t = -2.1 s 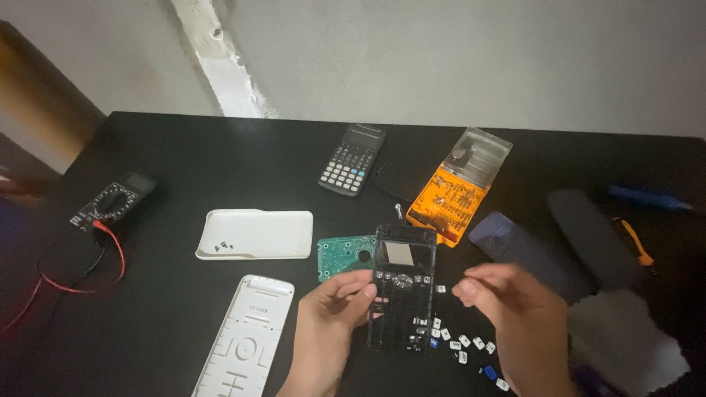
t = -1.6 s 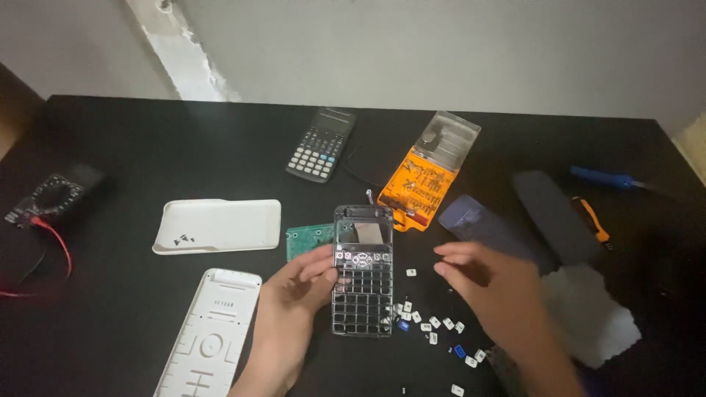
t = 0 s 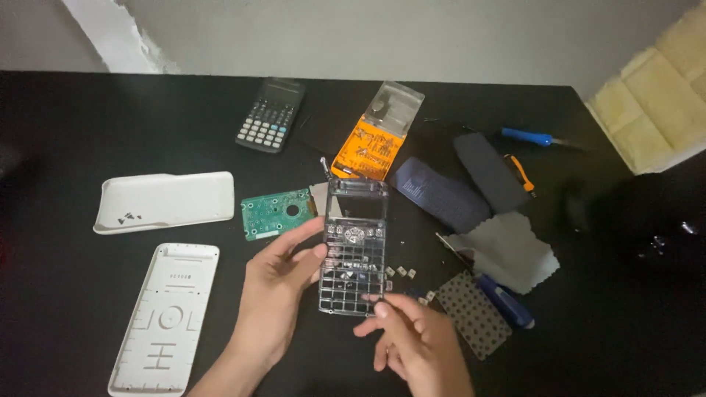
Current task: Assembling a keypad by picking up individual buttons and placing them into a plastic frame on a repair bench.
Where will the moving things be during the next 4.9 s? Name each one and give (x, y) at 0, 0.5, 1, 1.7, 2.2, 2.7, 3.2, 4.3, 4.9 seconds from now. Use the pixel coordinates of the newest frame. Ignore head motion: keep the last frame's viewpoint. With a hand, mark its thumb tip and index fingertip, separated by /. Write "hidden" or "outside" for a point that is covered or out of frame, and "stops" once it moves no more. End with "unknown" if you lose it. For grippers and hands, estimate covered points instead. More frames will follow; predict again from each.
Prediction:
black calculator keypad frame: (354, 247) (329, 250) (301, 232) (303, 231) (304, 230) (303, 228) (303, 230) (300, 228) (294, 226)
left hand: (324, 248)/(324, 220) (279, 225)/(374, 255) (252, 208)/(346, 238) (259, 211)/(350, 235) (261, 209)/(350, 232) (258, 208)/(349, 232) (259, 209)/(349, 233) (256, 207)/(347, 233) (250, 204)/(341, 231)
right hand: (376, 302)/(359, 297) (358, 299)/(340, 300) (462, 282)/(461, 265) (434, 270)/(435, 288) (417, 263)/(416, 253) (402, 260)/(393, 244) (389, 259)/(383, 249) (425, 249)/(415, 241) (386, 290)/(385, 278)

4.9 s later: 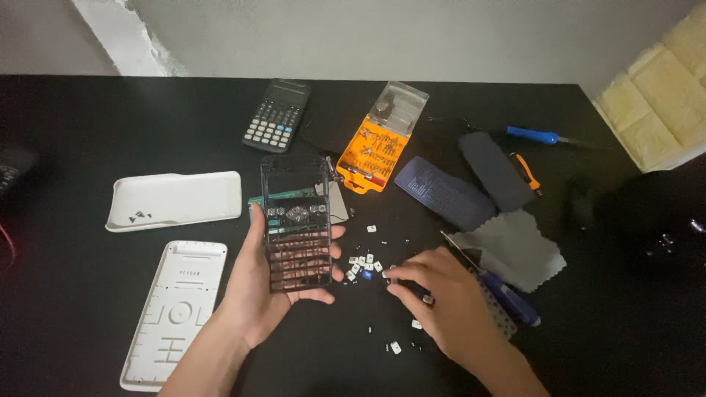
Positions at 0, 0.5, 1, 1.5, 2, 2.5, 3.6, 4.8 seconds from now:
right hand: (390, 288)/(389, 276) (436, 348)/(435, 328) (439, 306)/(428, 288) (420, 284)/(413, 273) (415, 284)/(410, 280) (427, 273)/(422, 265) (442, 273)/(440, 267) (432, 347)/(429, 331)

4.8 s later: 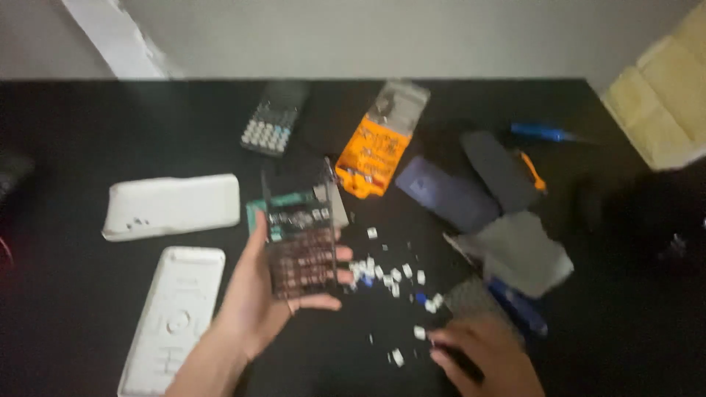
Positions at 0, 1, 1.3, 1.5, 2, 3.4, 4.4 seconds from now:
black calculator keypad frame: (300, 229) (335, 246) (335, 246) (335, 245) (354, 254) (359, 259) (300, 223)
small black button: (430, 345) (400, 226) (395, 238) (392, 239) (341, 257) (350, 257) hidden
left hand: (258, 209)/(344, 232) (297, 227)/(371, 251) (297, 229)/(376, 257) (295, 229)/(376, 252) (316, 240)/(378, 247) (321, 243)/(386, 249) (262, 211)/(336, 224)
right hand: (438, 355)/(434, 338) (399, 233)/(399, 222) (399, 245)/(401, 237) (403, 243)/(392, 240) (351, 268)/(344, 258) (352, 261)/(359, 248) (393, 299)/(390, 287)

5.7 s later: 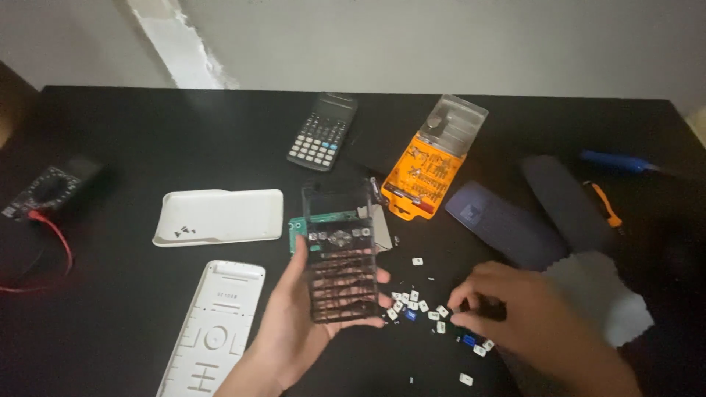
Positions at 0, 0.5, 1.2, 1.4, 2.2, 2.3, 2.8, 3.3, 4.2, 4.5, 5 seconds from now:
black calculator keypad frame: (341, 250) (330, 248) (337, 249) (336, 248) (340, 251) (349, 257) (385, 281) (387, 280) (394, 282) (393, 281) (397, 285)
small black button: hidden hidden hidden (383, 325) (408, 306) (411, 305) (429, 300) (423, 303) (419, 304) (430, 295) (424, 298)
left hand: (302, 235)/(378, 251) (286, 236)/(363, 253) (290, 238)/(363, 253) (289, 239)/(363, 254) (291, 239)/(371, 256) (300, 244)/(380, 262) (346, 261)/(418, 291) (349, 264)/(417, 289) (358, 264)/(422, 290) (355, 266)/(423, 290) (362, 267)/(426, 287)
right hand: (456, 322)/(457, 314) (443, 300)/(440, 298) (389, 321)/(379, 312) (387, 327)/(384, 325) (417, 313)/(411, 303) (421, 310)/(417, 308) (440, 305)/(426, 305) (427, 317)/(426, 305) (418, 319)/(422, 311) (434, 306)/(430, 296) (422, 309)/(439, 306)

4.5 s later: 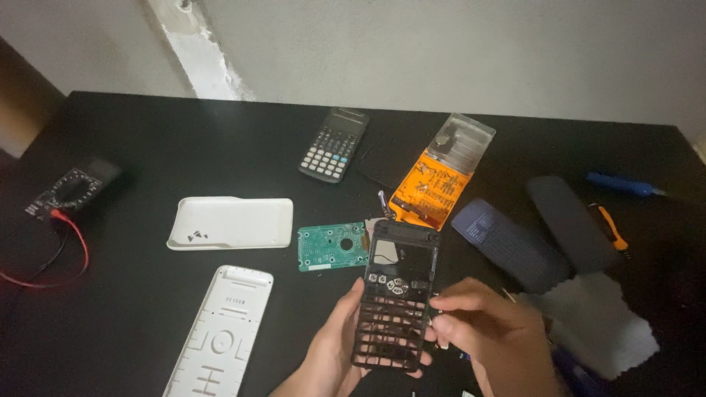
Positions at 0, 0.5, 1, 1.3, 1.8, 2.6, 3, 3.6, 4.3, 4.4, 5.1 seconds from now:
black calculator keypad frame: (397, 296) (401, 300) (416, 311) (417, 315) (414, 313) (415, 313) (392, 288) (359, 270) (360, 269) (359, 270) (337, 258)
small black button: (434, 312) (428, 315) (400, 319) (399, 321) (408, 315) (413, 311) hidden hidden hidden hidden hidden
left hand: (360, 279)/(426, 306) (368, 281)/(430, 303) (382, 292)/(432, 316) (385, 292)/(429, 304) (406, 277)/(423, 321) (385, 296)/(440, 306) (356, 273)/(423, 297) (322, 260)/(391, 278) (323, 257)/(393, 281) (322, 260)/(390, 279) (301, 255)/(358, 252)
right hand: (437, 323)/(433, 313) (425, 325)/(442, 323) (410, 323)/(404, 310) (405, 324)/(406, 312) (411, 323)/(408, 314) (415, 318)/(420, 308) (463, 286)/(462, 287) (398, 369)/(403, 358) (402, 369)/(407, 355) (406, 368)/(411, 356) (467, 308)/(465, 307)

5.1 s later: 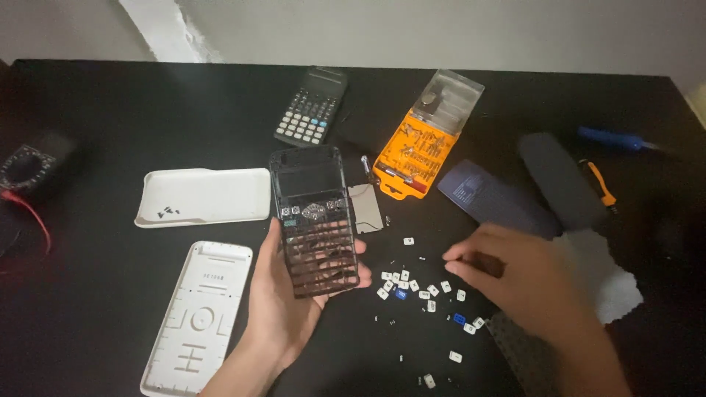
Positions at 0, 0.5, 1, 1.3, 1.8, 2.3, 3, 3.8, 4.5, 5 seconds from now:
black calculator keypad frame: (316, 223) (322, 227) (324, 225) (327, 226) (327, 227) (329, 225) (331, 227) (331, 228) (331, 228) (336, 231)
left hand: (275, 221)/(339, 216) (285, 224)/(345, 224) (287, 222)/(351, 229) (290, 224)/(353, 230) (290, 221)/(353, 224) (290, 222)/(354, 223) (293, 221)/(356, 223) (293, 223)/(356, 227) (294, 224)/(360, 232) (292, 224)/(367, 236)
right hand: (453, 268)/(452, 267) (475, 265)/(472, 264) (491, 284)/(488, 273) (491, 270)/(485, 259) (471, 257)/(459, 246) (449, 243)/(444, 226) (502, 256)/(496, 252) (497, 290)/(491, 285) (450, 395)/(446, 368) (448, 356)/(453, 344)

